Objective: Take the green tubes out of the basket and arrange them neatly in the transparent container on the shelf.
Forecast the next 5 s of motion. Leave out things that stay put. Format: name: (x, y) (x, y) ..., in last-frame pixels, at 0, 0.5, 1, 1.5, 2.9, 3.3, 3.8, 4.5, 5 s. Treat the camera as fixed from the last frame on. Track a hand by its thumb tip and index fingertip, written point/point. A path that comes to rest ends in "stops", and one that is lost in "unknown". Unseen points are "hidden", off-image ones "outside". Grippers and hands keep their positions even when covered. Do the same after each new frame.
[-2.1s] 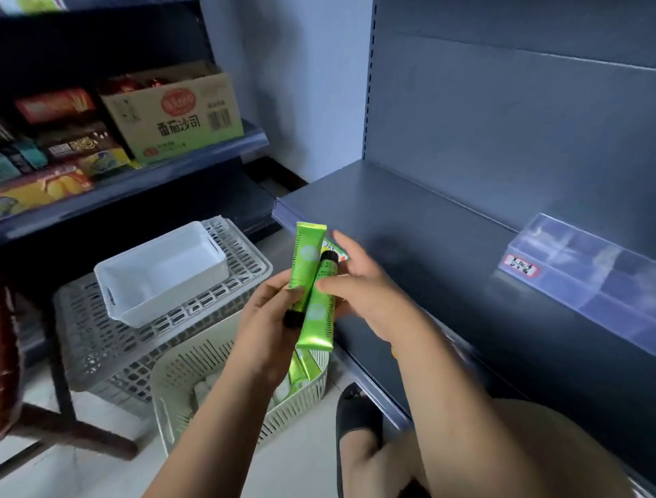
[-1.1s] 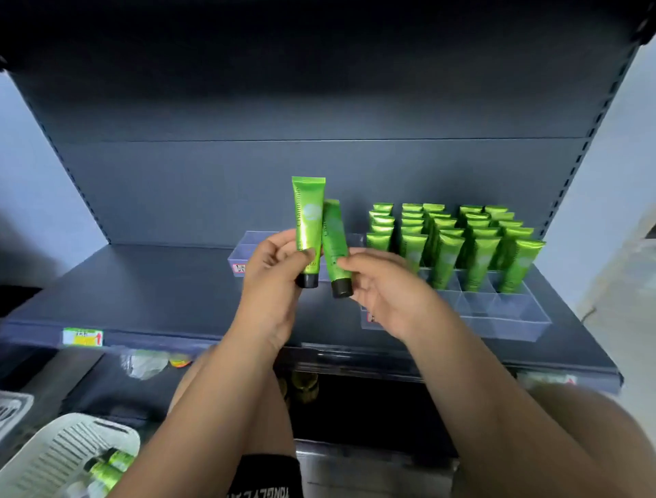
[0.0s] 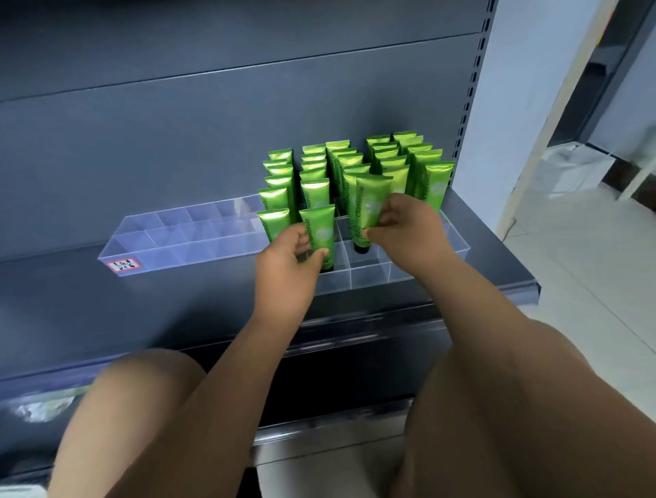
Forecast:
green tube with black cap: (321, 236) (325, 238) (323, 234) (324, 235) (319, 233) (320, 234) (311, 247) stops
green tube with black cap: (368, 208) (370, 227) (362, 226) (363, 226) (362, 226) (363, 226) (360, 219) stops
green tube with black cap: (275, 225) (275, 225) (275, 225) (275, 225) (275, 225) (275, 225) (275, 225) (259, 245) (264, 246)
left hand: (324, 250)/(308, 229) (327, 253)/(309, 232) (325, 251)/(306, 228) (326, 250)/(306, 226) (320, 250)/(302, 224) (311, 247)/(296, 227) (257, 234)/(233, 223) (252, 228)/(259, 215) (258, 228)/(260, 208)
right hand: (369, 233)/(383, 227) (373, 250)/(377, 239) (373, 248)/(385, 243) (375, 247)/(380, 242) (377, 245)/(377, 240) (380, 245)/(381, 231) (390, 237)/(397, 223) (288, 221)/(293, 210) (293, 220)/(296, 214)

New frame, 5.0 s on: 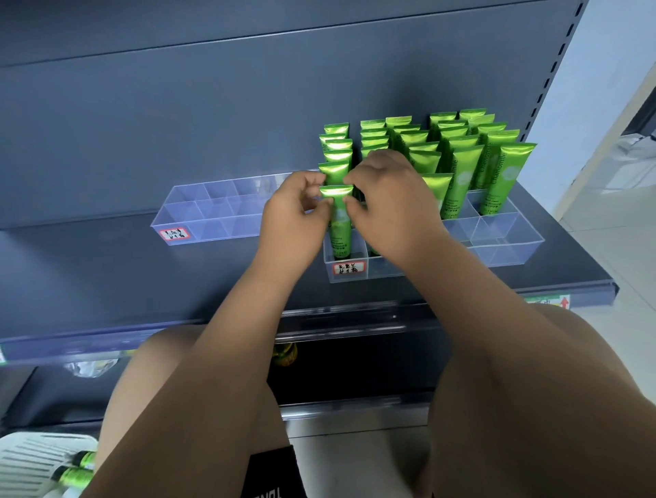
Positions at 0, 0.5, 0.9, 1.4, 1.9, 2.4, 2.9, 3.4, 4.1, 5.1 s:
green tube with black cap: (339, 222) (348, 238) stops
green tube with black cap: hidden hidden hidden hidden outside outside outside outside outside (123, 209)
green tube with black cap: hidden hidden hidden hidden outside outside outside outside outside (206, 178)
left hand: (321, 204)/(324, 182) (162, 230)/(133, 212) outside outside outside outside outside outside outside (130, 194)/(120, 201)
right hand: (358, 198)/(360, 191) (192, 205)/(225, 164) outside outside outside outside outside outside outside (210, 208)/(195, 197)

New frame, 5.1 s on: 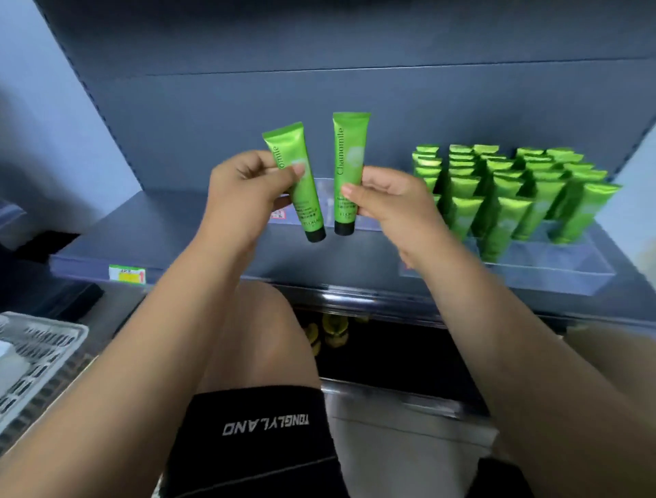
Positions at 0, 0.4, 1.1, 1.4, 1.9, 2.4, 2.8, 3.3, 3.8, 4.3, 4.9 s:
green tube with black cap: (297, 181) (486, 195) (616, 201) (601, 220) (577, 235) (567, 235) (563, 236) (571, 236) (571, 236) (583, 238) (592, 235)
green tube with black cap: (348, 169) (582, 205) outside (643, 210) (619, 225) (606, 231) (603, 238) (606, 237) (619, 238) (625, 238) (653, 239)
left hand: (302, 171)/(295, 175) (483, 184)/(467, 176) (628, 190)/(625, 172) (606, 205)/(593, 185) (580, 216)/(584, 198) (561, 209)/(569, 196) (559, 215)/(560, 198) (566, 221)/(564, 202) (563, 217)/(556, 204) (583, 205)/(568, 193) (421, 238)/(386, 205)
right hand: (346, 191)/(338, 181) (549, 227)/(587, 249) (632, 227)/(653, 240) (618, 223)/(626, 212) (599, 236)/(617, 231) (589, 249)/(616, 248) (588, 255)/(602, 248) (589, 252)/(602, 249) (591, 248)/(625, 253) (601, 244)/(637, 220) (451, 220)/(477, 178)

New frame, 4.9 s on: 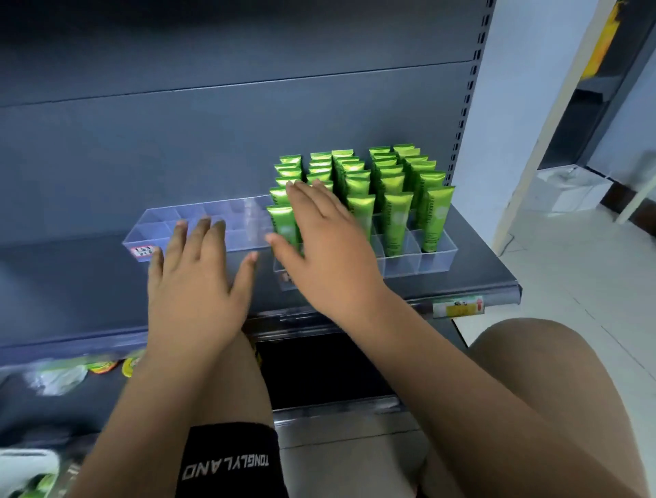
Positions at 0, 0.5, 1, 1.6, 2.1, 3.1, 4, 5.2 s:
green tube with black cap: hidden hidden outside outside outside outside outside (270, 209)
green tube with black cap: hidden hidden (57, 487) (57, 487) outside outside outside (321, 195)
left hand: (250, 255)/(218, 226) outside outside outside outside outside outside (268, 242)/(266, 226)
right hand: (273, 231)/(294, 185) outside outside outside outside outside outside (314, 197)/(330, 195)

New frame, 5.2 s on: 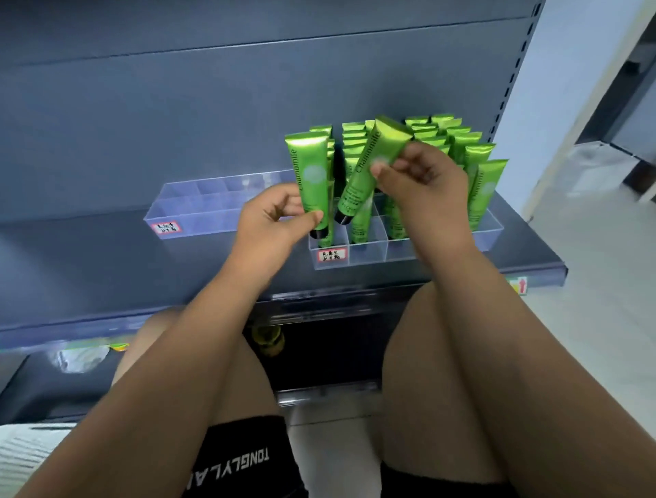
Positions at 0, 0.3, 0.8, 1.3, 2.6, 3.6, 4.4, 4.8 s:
green tube with black cap: (313, 182) (293, 140) (286, 85) (291, 106) (314, 147) (316, 167) (321, 174) (321, 175)
green tube with black cap: (371, 167) (400, 143) (382, 72) (395, 84) (376, 125) (360, 151) (350, 165) (356, 169)
left hand: (316, 218)/(315, 200) (314, 176)/(307, 161) (299, 114)/(290, 99) (295, 115)/(285, 116) (308, 143)/(301, 130) (311, 168)/(305, 153) (305, 187)/(308, 173) (299, 191)/(306, 174)
right hand: (373, 168)/(393, 165) (404, 145)/(413, 147) (384, 75)/(391, 68) (398, 85)/(415, 76) (389, 102)/(393, 95) (372, 123)/(365, 124) (364, 141)/(358, 146) (374, 149)/(368, 155)

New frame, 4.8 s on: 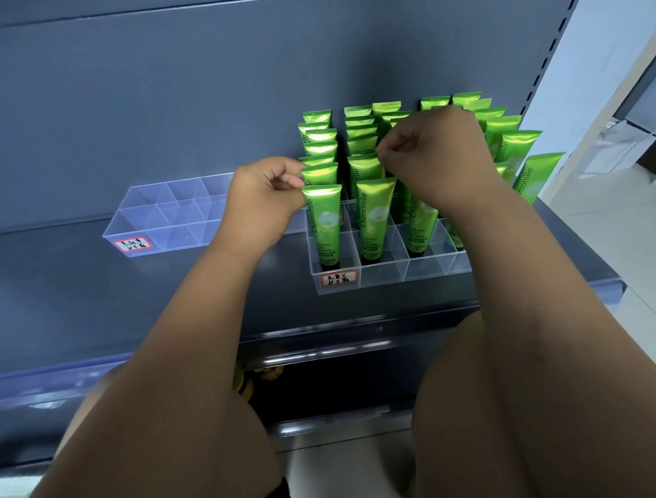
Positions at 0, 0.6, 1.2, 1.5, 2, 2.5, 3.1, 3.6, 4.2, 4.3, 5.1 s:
left hand: (294, 198)/(301, 176) (294, 200)/(307, 177) (293, 196)/(304, 180) (293, 195)/(305, 178) (294, 199)/(304, 183) (294, 200)/(303, 186) (293, 207)/(303, 192) (294, 201)/(301, 186) (296, 198)/(302, 189) (295, 201)/(303, 192) (294, 196)/(295, 190)
right hand: (390, 144)/(382, 151) (405, 151)/(384, 151) (388, 148)/(379, 152) (393, 149)/(380, 151) (393, 146)/(380, 149) (392, 149)/(380, 153) (385, 149)/(376, 156) (387, 153)/(376, 160) (388, 149)/(375, 156) (388, 149)/(375, 156) (381, 176)/(372, 179)

